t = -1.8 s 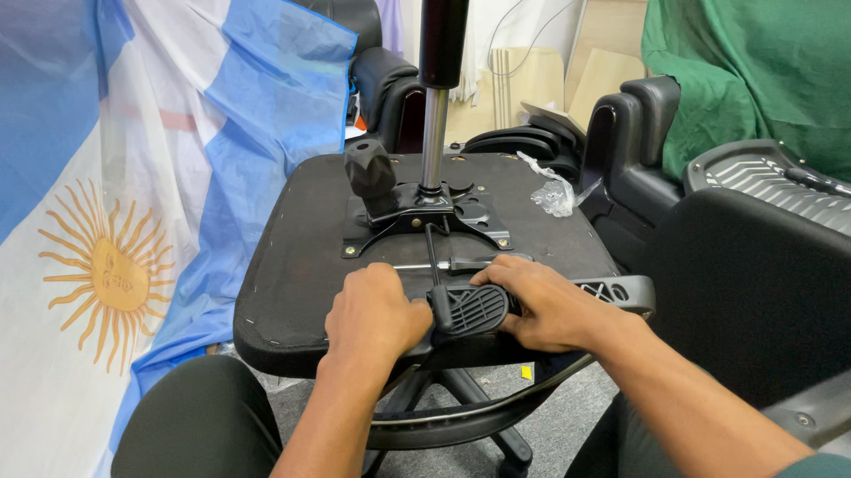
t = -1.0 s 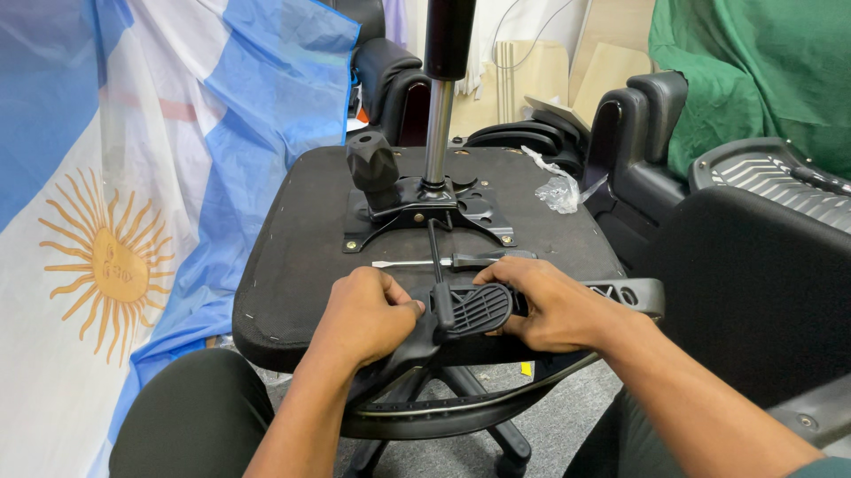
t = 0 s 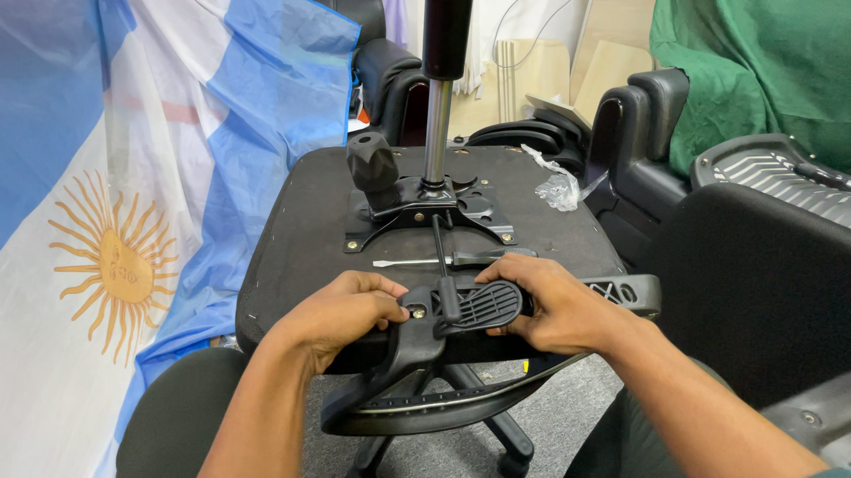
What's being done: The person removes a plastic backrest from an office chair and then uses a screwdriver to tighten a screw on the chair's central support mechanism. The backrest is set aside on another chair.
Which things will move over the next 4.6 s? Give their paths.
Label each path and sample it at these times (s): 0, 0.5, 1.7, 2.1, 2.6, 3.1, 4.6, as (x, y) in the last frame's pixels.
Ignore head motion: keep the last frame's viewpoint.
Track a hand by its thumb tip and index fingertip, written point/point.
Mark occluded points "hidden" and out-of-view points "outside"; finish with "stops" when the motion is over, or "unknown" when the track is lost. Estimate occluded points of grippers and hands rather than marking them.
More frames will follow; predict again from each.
black plastic chair frame with lattice bar: (492, 345) (492, 345) (492, 347) (493, 349) (495, 353) (492, 354) (474, 319)
small brass screw: (418, 313) (418, 313) (410, 307) (409, 306) (408, 305) (407, 304) (558, 262)
left hand: (402, 315)/(406, 300) (407, 309)/(405, 306) (410, 297)/(378, 271) (403, 299)/(376, 265) (382, 300)/(378, 260) (396, 298)/(399, 270) (406, 300)/(394, 287)
right hand: (495, 328)/(475, 283) (497, 334)/(479, 286) (415, 314)/(433, 307) (420, 315)/(426, 310) (415, 317)/(416, 305) (412, 307)/(407, 303) (573, 272)/(564, 259)

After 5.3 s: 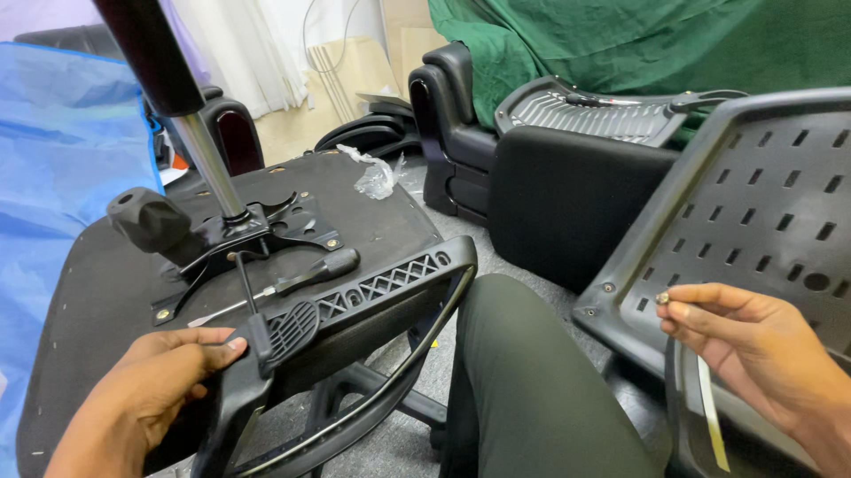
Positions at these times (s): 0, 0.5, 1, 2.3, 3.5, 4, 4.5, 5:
black plastic chair frame with lattice bar: (339, 325) (321, 302) (349, 303) (389, 302) (408, 331) (421, 304) (436, 282) (549, 282)
small brass screw: (664, 300) (763, 332) hidden hidden hidden hidden hidden hidden
left hand: (242, 345)/(241, 341) (204, 333)/(205, 331) (234, 328)/(234, 328) (268, 327)/(253, 324) (322, 454)/(268, 395) (350, 445)/(276, 390) (435, 447)/(379, 402) (550, 460)/(498, 401)
right hand: (685, 305)/(668, 300) (783, 345)/(778, 339) (805, 375)/(798, 357) (478, 272)/(485, 227) (520, 276)/(503, 234) (535, 209)/(532, 160) (487, 120)/(505, 77) (632, 180)/(608, 179)

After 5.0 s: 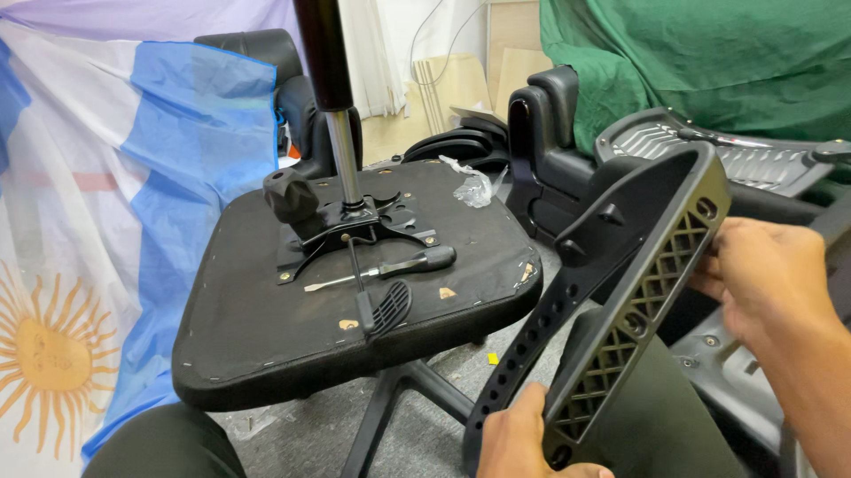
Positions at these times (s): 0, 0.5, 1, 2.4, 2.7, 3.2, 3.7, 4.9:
black plastic chair frame with lattice bar: (618, 312) (671, 322) (717, 324) outside outside outside outside hidden
left hand: outside/(550, 417) (747, 475)/(659, 391) (551, 330)/(523, 318) outside outside/(809, 389) outside/(820, 397) (757, 322)/(725, 281) (321, 268)/(300, 260)
right hand: (717, 228)/(691, 223) (677, 300)/(702, 293) (773, 324)/(788, 295) outside outside outside outside (463, 268)/(462, 237)

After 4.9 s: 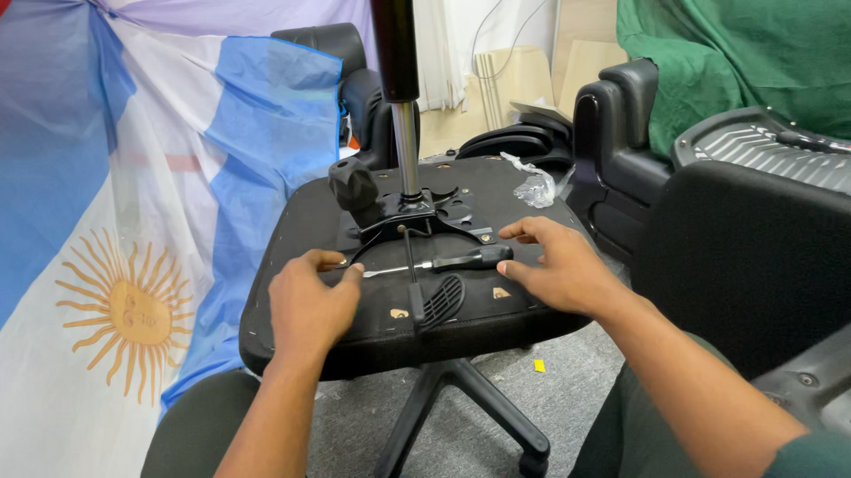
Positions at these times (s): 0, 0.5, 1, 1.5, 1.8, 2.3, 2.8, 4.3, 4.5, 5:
black-handled screwdriver: (441, 263) (437, 265) (518, 211) (555, 141) (513, 177) (445, 208) (426, 221) (404, 208) (393, 208) (396, 206)
black office chair seat with support mechanism: (419, 258) (416, 257) (419, 259) (422, 263) (412, 268) (396, 279) (387, 280) stops
left hand: (359, 263)/(338, 254) (337, 297)/(297, 284) (355, 313)/(324, 327) (388, 311)/(381, 324) (418, 314)/(400, 337) (451, 322)/(433, 338) (432, 293)/(422, 276) (428, 289)/(423, 283) stops
right hand: (504, 268)/(504, 235) (481, 282)/(473, 252) (545, 206)/(553, 172) (575, 118)/(610, 64) (521, 154)/(541, 95) (457, 186)/(460, 132) (429, 199)/(434, 141) (404, 138)/(411, 136) (375, 138)/(400, 161) (407, 158)/(391, 134)

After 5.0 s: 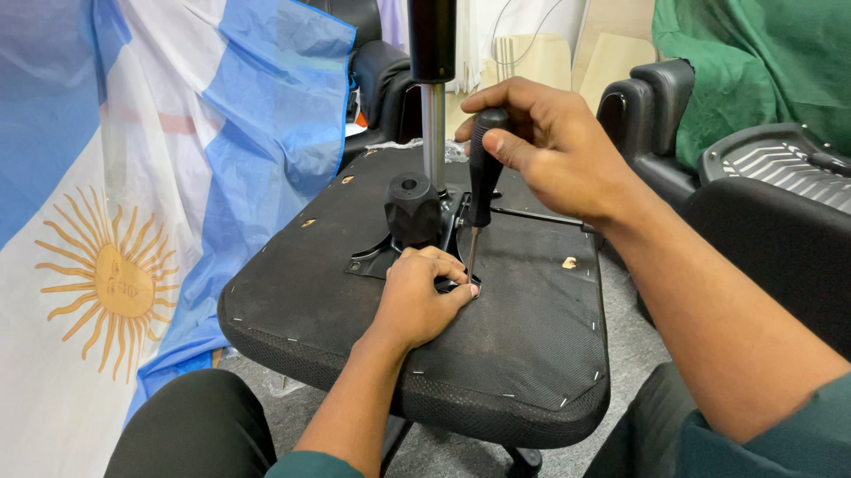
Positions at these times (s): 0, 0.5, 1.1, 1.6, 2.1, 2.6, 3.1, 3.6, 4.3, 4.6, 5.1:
right hand: (483, 142)/(466, 110) (481, 136)/(474, 100) (481, 138)/(465, 109) (463, 148)/(459, 106) (460, 144)/(443, 105) (465, 152)/(444, 111) (470, 136)/(454, 98) (478, 146)/(452, 102) (480, 127)/(481, 117) (464, 137)/(458, 109) (474, 141)/(454, 102)

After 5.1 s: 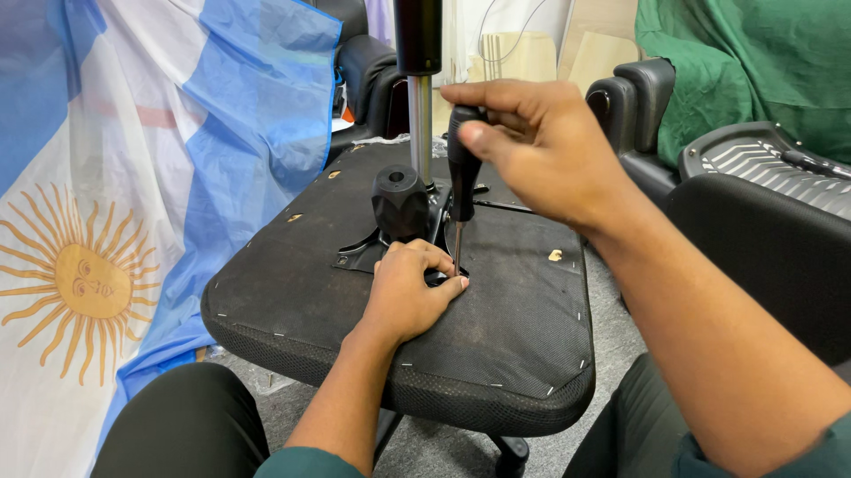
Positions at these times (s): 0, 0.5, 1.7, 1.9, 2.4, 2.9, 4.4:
black-handled screwdriver: (461, 194) (451, 200) (469, 201) (472, 200) (479, 200) (477, 199) (483, 194)
right hand: (465, 133)/(445, 94) (446, 145)/(419, 115) (458, 173)/(461, 158) (466, 186)/(462, 144) (478, 176)/(483, 160) (477, 191)/(448, 158) (491, 180)/(461, 164)

